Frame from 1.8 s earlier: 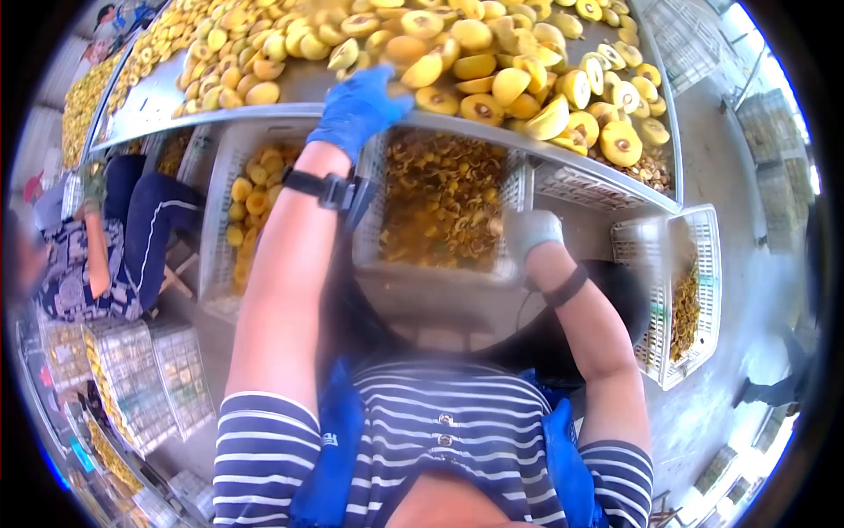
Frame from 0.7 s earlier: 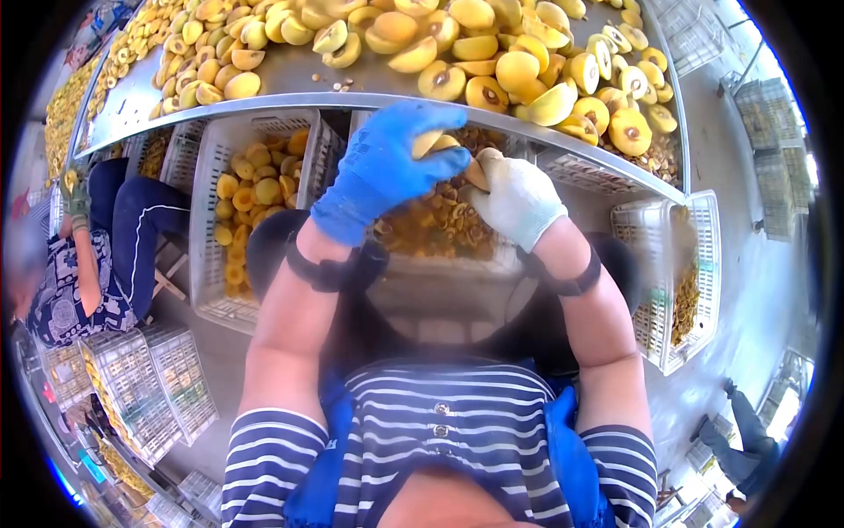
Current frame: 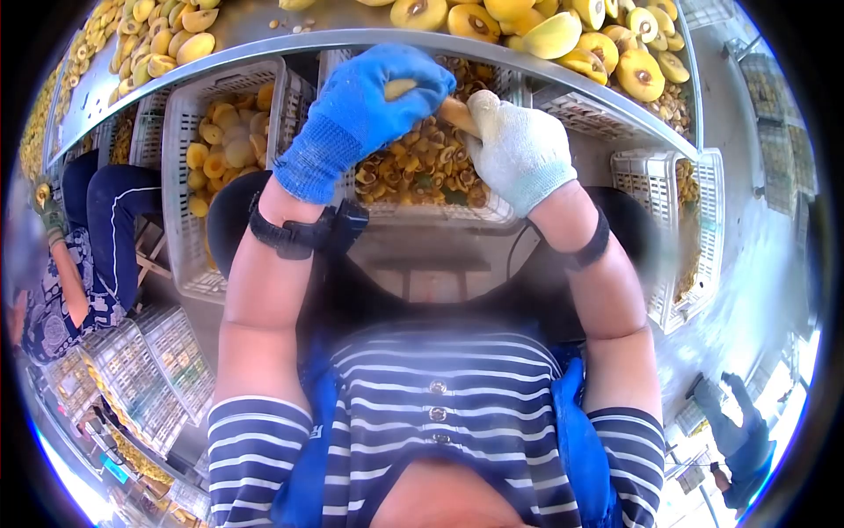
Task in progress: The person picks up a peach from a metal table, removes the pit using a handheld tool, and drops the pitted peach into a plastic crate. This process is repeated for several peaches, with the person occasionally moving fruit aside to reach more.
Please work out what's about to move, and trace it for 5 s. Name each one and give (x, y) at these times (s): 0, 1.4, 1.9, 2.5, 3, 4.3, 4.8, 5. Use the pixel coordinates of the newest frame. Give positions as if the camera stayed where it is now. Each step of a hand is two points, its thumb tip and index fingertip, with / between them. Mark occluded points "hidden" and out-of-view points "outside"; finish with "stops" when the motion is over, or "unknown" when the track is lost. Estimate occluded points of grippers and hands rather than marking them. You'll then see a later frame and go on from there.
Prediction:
wooden-handled pitting tool: (456, 115) (414, 144) (500, 94) (470, 41) (420, 67) (438, 143) (503, 73) (511, 34)
yellow peach half: (401, 90) (282, 78) hidden hidden hidden hidden hidden hidden
yellow peach half: outside outside outside (404, 23) (377, 31) (238, 87) hidden hidden
yellow peach half: (418, 12) (418, 12) (418, 12) (418, 12) (418, 12) (418, 12) (433, 7) (461, 29)
left hand: (432, 88)/(443, 78) (241, 26)/(299, 14) outside outside outside (225, 45)/(244, 15) (447, 19)/outside (456, 42)/outside
right hand: (482, 122)/(485, 116) (428, 182)/(435, 167) (496, 116)/(516, 104) (427, 58)/(454, 40) (398, 99)/(429, 81) (448, 172)/(456, 156) (479, 97)/(504, 82) (473, 53)/(494, 54)

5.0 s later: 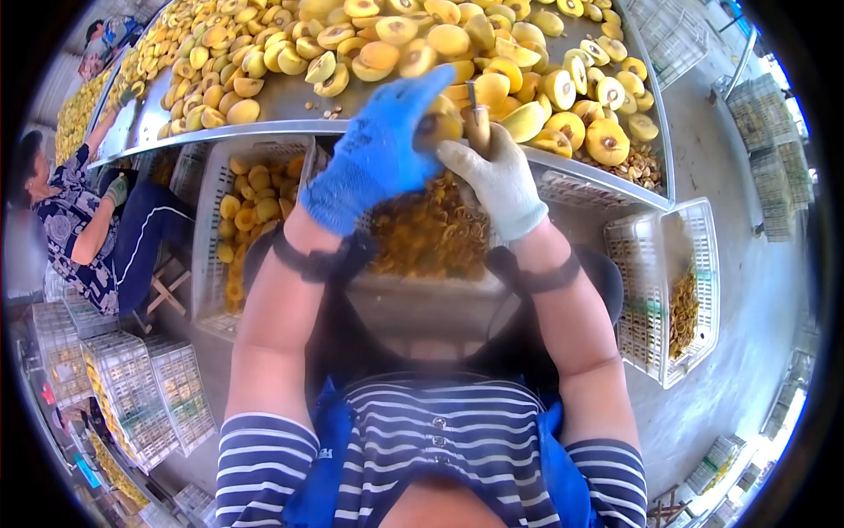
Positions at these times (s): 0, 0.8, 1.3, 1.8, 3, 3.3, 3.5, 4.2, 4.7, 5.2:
wooden-handled pitting tool: (477, 125) (402, 161) (394, 178) (379, 189) (443, 125) (414, 149) (404, 157) (405, 184) (433, 179) (442, 147)
yellow peach half: (439, 125) (370, 127) (387, 139) (378, 156) hidden hidden hidden hidden hidden hidden
yellow peach half: (320, 67) (320, 67) (320, 67) (320, 67) (398, 131) (376, 124) (374, 125) (326, 141) hidden hidden
yellow peach half: (332, 83) (332, 83) (332, 83) (332, 83) (332, 83) (332, 83) (332, 83) (332, 83) (321, 63) (374, 134)
left hand: (438, 135)/(439, 66) (349, 99)/(383, 90) (377, 99)/(398, 106) (364, 116)/(398, 111) (403, 131)/(401, 84) (385, 111)/(378, 75) (368, 99)/(389, 86) (303, 115)/(346, 105) (356, 82)/(339, 58) (400, 140)/(400, 98)
right hand: (448, 143)/(468, 142) (394, 182)/(408, 162) (375, 207)/(380, 196) (377, 227)/(380, 222) (413, 143)/(418, 139) (403, 168)/(420, 147) (397, 177)/(409, 159) (396, 227)/(399, 221) (433, 195)/(452, 182) (415, 146)/(414, 140)

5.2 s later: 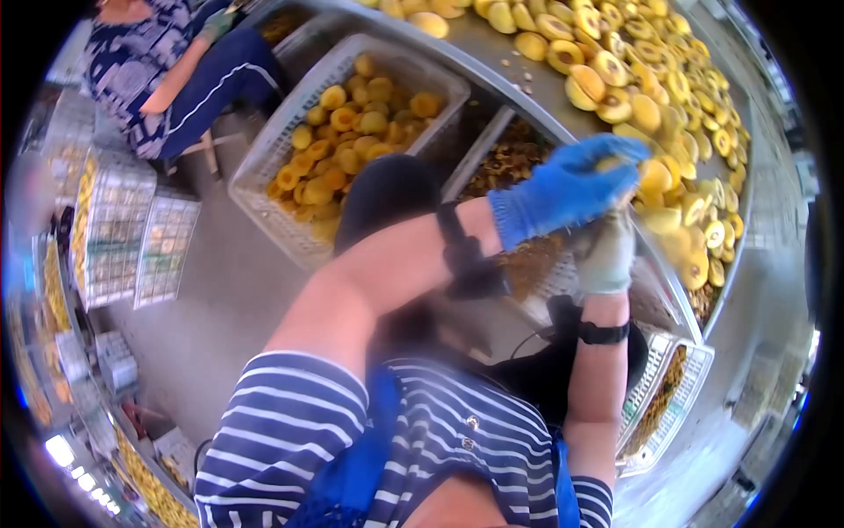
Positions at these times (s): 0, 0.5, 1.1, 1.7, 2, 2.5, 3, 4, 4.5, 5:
wooden-handled pitting tool: (620, 201) (582, 194) (568, 203) (571, 248) (582, 262) (621, 210) (579, 193) (596, 216) (633, 229) (630, 205)
yellow peach half: (615, 165) (582, 160) (586, 172) (496, 118) hidden hidden hidden hidden hidden hidden
yellow peach half: (624, 179) (624, 179) (624, 179) (624, 179) (624, 179) (616, 179) (592, 165) (595, 162) hidden hidden
yellow peach half: (629, 158) (629, 158) (629, 158) (629, 158) (629, 158) (629, 158) (629, 158) (629, 158) (629, 158) (628, 179)
left hand: (625, 185)/(641, 153) (592, 117)/(609, 136) (591, 122)/(601, 146) (507, 66)/(513, 66) (627, 182)/(625, 138) (618, 182)/(626, 141) (603, 122)/(612, 138) (591, 105)/(621, 147) (606, 150)/(607, 115) (629, 168)/(631, 134)
right hand: (604, 185)/(597, 176) (574, 204)/(590, 203) (540, 215)/(541, 219) (566, 271)/(567, 264) (596, 275)/(598, 274) (598, 220)/(611, 222) (562, 206)/(581, 203) (586, 242)/(572, 246) (607, 238)/(604, 237) (612, 205)/(612, 203)

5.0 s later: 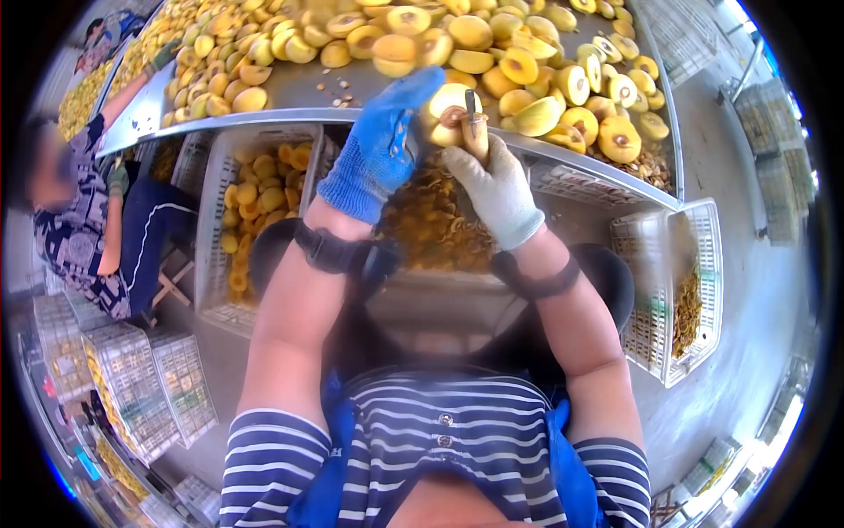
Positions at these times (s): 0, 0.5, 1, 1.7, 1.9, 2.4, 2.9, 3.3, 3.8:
wooden-handled pitting tool: (475, 133) (413, 153) (404, 170) (460, 216) (483, 191) (448, 171) (444, 148) (424, 149) (424, 169)
yellow peach half: (450, 114) (386, 126) (398, 126) hidden hidden hidden hidden hidden hidden
yellow peach half: (394, 49) (394, 49) (394, 49) (394, 49) (394, 49) (394, 49) (370, 66) (391, 136) (391, 150)
left hand: (440, 104)/(431, 69) (382, 98)/(389, 80) (386, 89)/(404, 94) (405, 96)/(378, 72) (470, 93)/(457, 67) (369, 50)/(338, 25) (360, 58)/(358, 27) (370, 92)/(402, 81) (388, 97)/(404, 92)
right hand: (449, 150)/(460, 144) (389, 174)/(416, 167) (379, 192)/(393, 189) (486, 221)/(488, 214) (502, 205)/(509, 198) (452, 193)/(468, 173) (431, 168)/(455, 152) (414, 171)/(436, 161) (417, 197)/(430, 186)

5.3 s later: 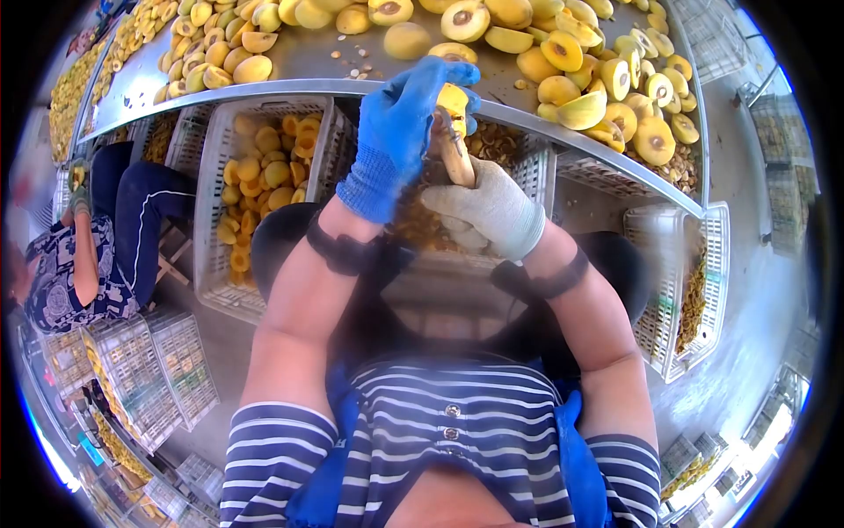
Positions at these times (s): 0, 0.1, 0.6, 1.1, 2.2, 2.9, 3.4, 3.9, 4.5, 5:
wooden-handled pitting tool: (454, 156) (453, 158) (478, 204) (548, 113) (453, 145) (444, 168) (501, 206) (481, 119) (433, 143) (490, 204)
yellow peach half: (451, 108) (453, 110) (309, 136) hidden hidden hidden hidden hidden hidden hidden
yellow peach half: (452, 54) (452, 54) (452, 54) (512, 81) (439, 98) (442, 129) hidden hidden hidden hidden
yellow peach half: (406, 41) (406, 41) (406, 41) (406, 41) (406, 41) (406, 41) (406, 41) (431, 70) (435, 97) hidden
left hand: (439, 59)/(468, 73) (448, 62)/(472, 77) (328, 87)/(320, 72) (496, 101)/(489, 36) (415, 59)/(443, 62) (423, 73)/(468, 78) (412, 38)/(385, 7) (430, 56)/(443, 20) (422, 59)/(443, 48) (330, 51)/(309, 25)
right hand: (426, 194)/(438, 198) (424, 198)/(436, 200) (495, 228)/(500, 211) (519, 128)/(518, 137) (429, 181)/(435, 176) (441, 215)/(445, 210) (522, 219)/(525, 204) (452, 152)/(477, 145) (416, 179)/(424, 179) (511, 211)/(515, 204)

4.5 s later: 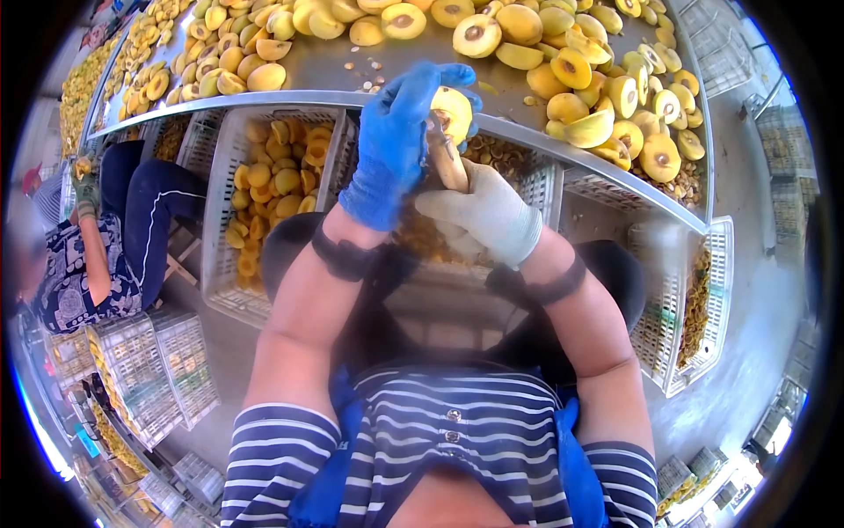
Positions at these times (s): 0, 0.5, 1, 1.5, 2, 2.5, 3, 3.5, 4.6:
wooden-handled pitting tool: (444, 160) (498, 220) (572, 128) (509, 131) (469, 153) (455, 155) (453, 154) (450, 167) (481, 220)
yellow peach half: (476, 36) (476, 36) (489, 60) (448, 121) (451, 123) (448, 119) (444, 115) (456, 128) (282, 169)
left hand: (437, 77)/(457, 66) (347, 65)/(326, 38) (493, 79)/(497, 45) (448, 117)/(457, 67) (442, 83)/(469, 72) (438, 89)/(455, 76) (432, 85)/(452, 70) (457, 91)/(468, 83) (283, 119)/(273, 91)
right hand: (427, 194)/(435, 194) (519, 227)/(523, 220) (538, 139)/(549, 140) (483, 152)/(505, 130) (451, 177)/(464, 169) (437, 176)/(450, 163) (426, 196)/(436, 197) (419, 203)/(427, 199) (485, 241)/(493, 221)

